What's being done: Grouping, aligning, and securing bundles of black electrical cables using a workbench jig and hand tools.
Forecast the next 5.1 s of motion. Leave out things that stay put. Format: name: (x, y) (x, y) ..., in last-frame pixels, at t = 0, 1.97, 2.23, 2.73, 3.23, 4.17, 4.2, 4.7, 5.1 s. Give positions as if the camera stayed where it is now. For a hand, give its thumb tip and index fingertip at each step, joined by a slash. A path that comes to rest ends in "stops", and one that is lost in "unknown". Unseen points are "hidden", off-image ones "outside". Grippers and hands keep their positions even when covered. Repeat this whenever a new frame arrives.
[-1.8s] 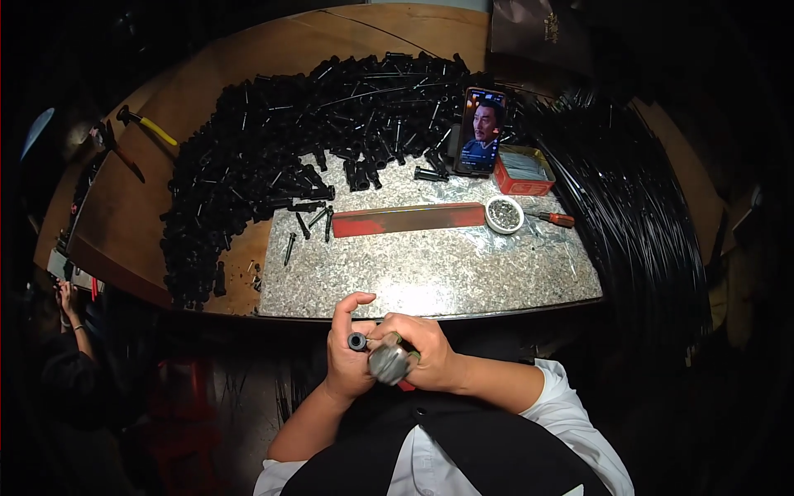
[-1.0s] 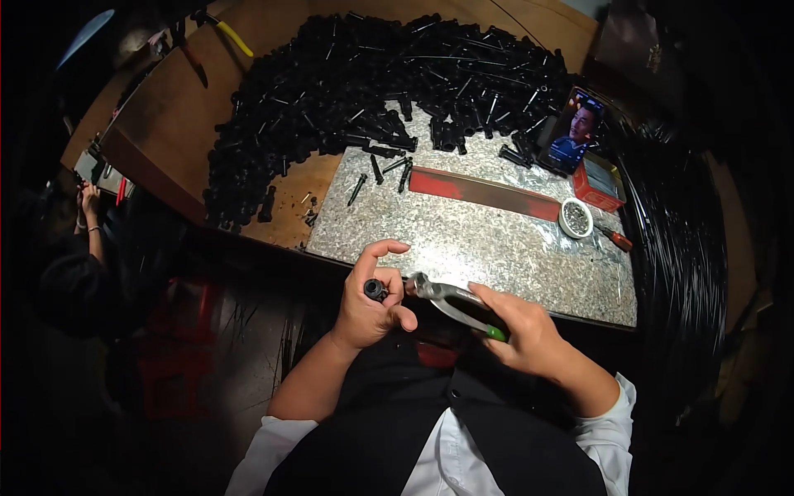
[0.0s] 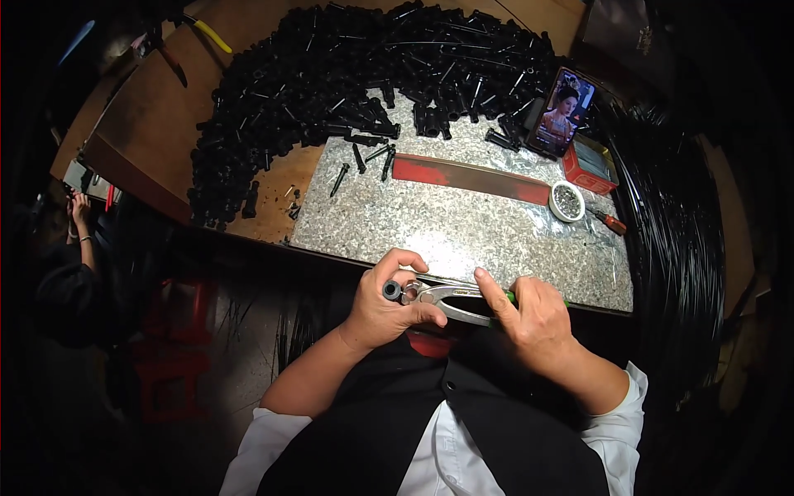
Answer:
green-handled pincers: (459, 301) (536, 252) stops
black rib bundle with round plastic hub: (393, 291) hidden (284, 302) hidden hidden hidden hidden hidden hidden
bundle of thin black hinged ribs: hidden hidden hidden hidden (697, 242) (722, 224) (724, 221) (742, 211) (762, 204)
left hand: (448, 325)/(422, 268) (181, 291)/(192, 262) (284, 272)/(293, 278) (306, 278)/(294, 271) (308, 285)/(296, 276) (310, 299)/(302, 288) (311, 299)/(302, 289) stops
right hand: (502, 312)/(481, 273) (675, 232)/(686, 240) (678, 234)/(690, 251) (679, 241)/(688, 249) (692, 235)/(696, 241) (714, 208)/(721, 217) (716, 206)/(722, 215) (749, 229)/(751, 227) (766, 233)/(768, 238)

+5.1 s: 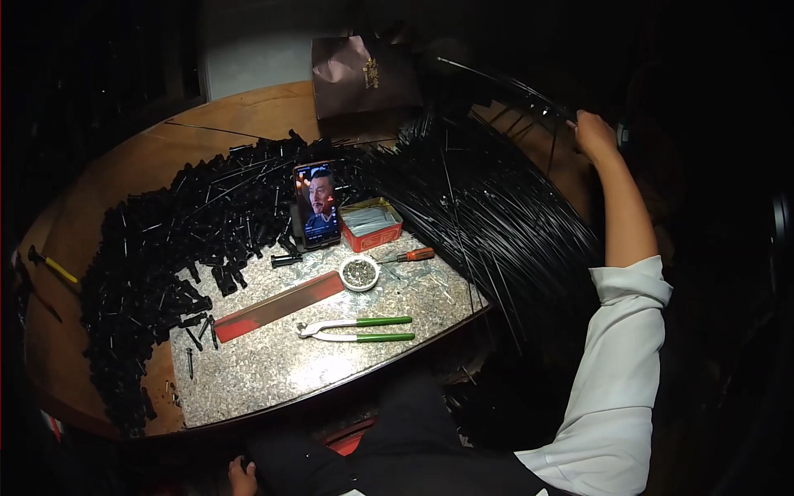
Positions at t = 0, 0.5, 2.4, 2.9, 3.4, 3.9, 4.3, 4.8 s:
bundle of thin black hinged ribs: (552, 109) (504, 78) (214, 282) (274, 379) (295, 366) (290, 361) (278, 349) (278, 350)
single thin black rib: hidden hidden hidden hidden hidden hidden (424, 280) (505, 143)
left hand: (251, 464)/(241, 457) (263, 444)/(255, 434) (209, 248)/(212, 228) (276, 411)/(282, 367) (323, 409)/(313, 371) (319, 403)/(304, 368) (321, 408)/(306, 373) (325, 406)/(298, 367)
right hand: (572, 127)/(579, 128) (535, 106)/(543, 103) (336, 394)/(335, 401) (330, 412)/(330, 412) (352, 413)/(352, 398) (337, 401)/(331, 392) (415, 291)/(405, 299) (513, 153)/(514, 145)

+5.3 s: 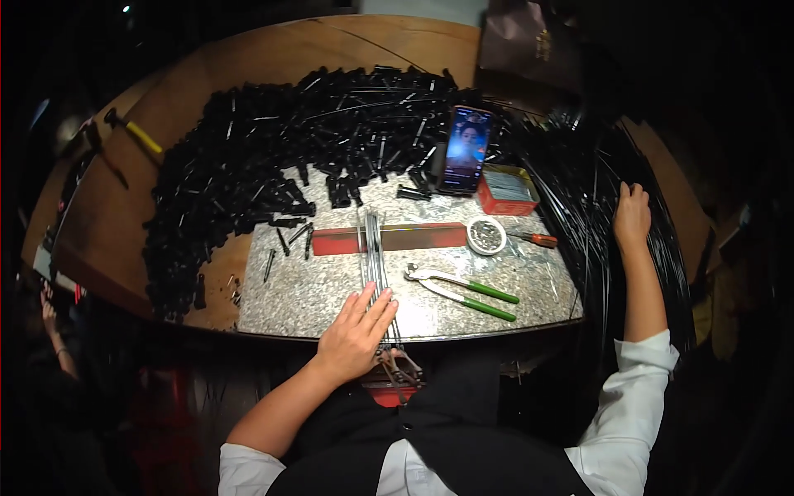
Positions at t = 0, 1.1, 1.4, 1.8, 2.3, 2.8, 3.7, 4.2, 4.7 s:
right hand: (621, 198)/(623, 183) (395, 236)/(401, 240) (386, 236)/(396, 236) (371, 209)/(369, 196) (362, 193)/(364, 198) (395, 183)/(396, 177) (417, 223)/(394, 206) (403, 219)/(388, 207) (409, 221)/(394, 207)

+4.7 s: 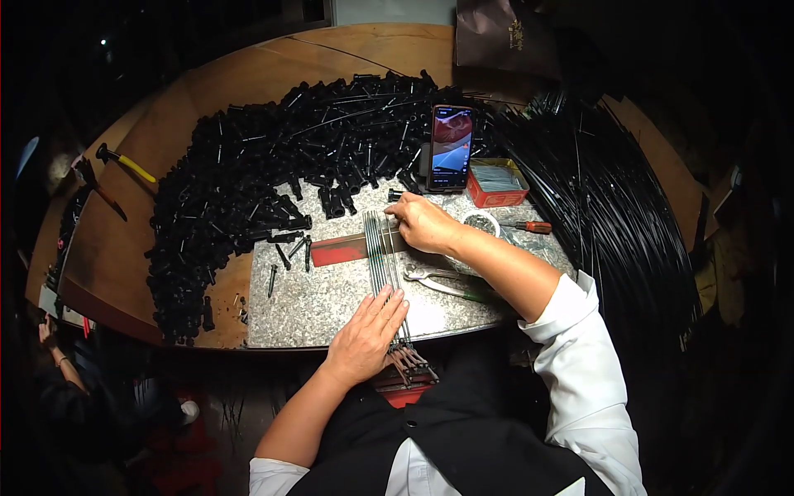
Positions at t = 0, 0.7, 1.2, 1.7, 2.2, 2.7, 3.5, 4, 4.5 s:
right hand: (405, 222)/(389, 210) (508, 172)/(503, 172) (505, 180)/(500, 179) (499, 179)/(498, 181) (511, 174)/(509, 173) (511, 182)/(507, 177) (416, 221)/(403, 212) (416, 221)/(396, 208) (411, 220)/(393, 208)

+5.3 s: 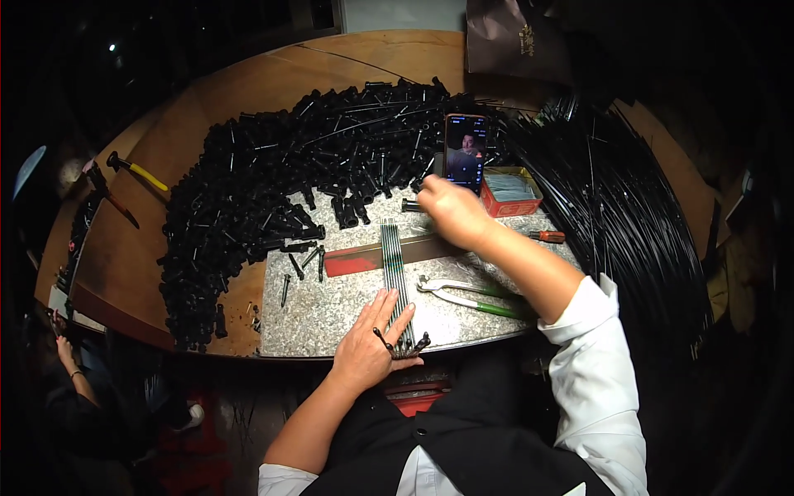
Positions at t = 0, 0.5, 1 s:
right hand: (434, 208)/(431, 203) (524, 186)/(522, 186) (532, 191)/(529, 190)

